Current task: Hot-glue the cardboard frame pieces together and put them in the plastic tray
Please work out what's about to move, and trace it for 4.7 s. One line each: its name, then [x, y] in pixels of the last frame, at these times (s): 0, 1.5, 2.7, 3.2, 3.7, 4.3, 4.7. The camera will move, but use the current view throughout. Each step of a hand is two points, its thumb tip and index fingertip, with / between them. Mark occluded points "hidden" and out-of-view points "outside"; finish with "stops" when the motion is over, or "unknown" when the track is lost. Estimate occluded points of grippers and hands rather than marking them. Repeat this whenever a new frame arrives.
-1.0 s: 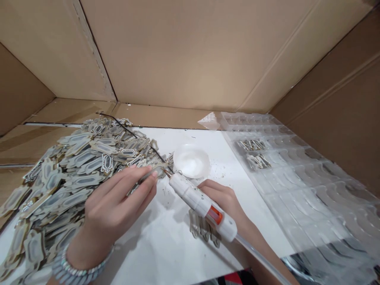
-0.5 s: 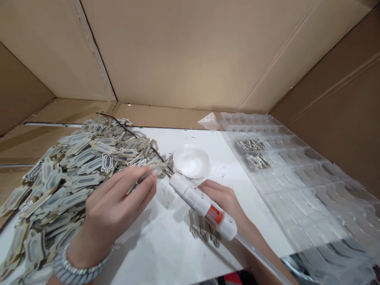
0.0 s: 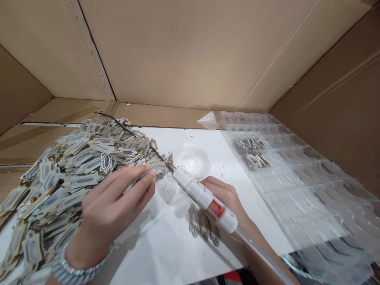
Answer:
white hot glue gun: [203, 197] hidden [203, 207] [204, 208] [205, 208] [218, 187] [221, 181]
grey cardboard frame piece: [150, 173] [181, 190] [157, 178] [157, 179] [157, 179] [161, 181] hidden
left hand: [149, 180]/[154, 178] [180, 191]/[177, 175] [157, 167]/[167, 168] [158, 168]/[166, 174] [157, 168]/[166, 170] [160, 171]/[164, 164] [143, 167]/[136, 147]

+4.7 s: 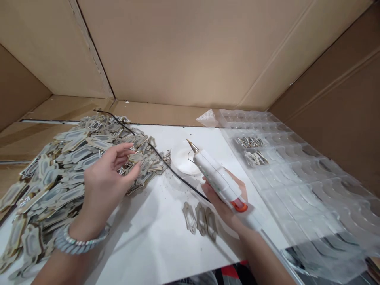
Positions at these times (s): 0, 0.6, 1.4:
grey cardboard frame piece: [189, 217] [189, 217] [166, 178]
left hand: [141, 163]/[133, 144] [171, 205]/[185, 195] [159, 182]/[164, 181]

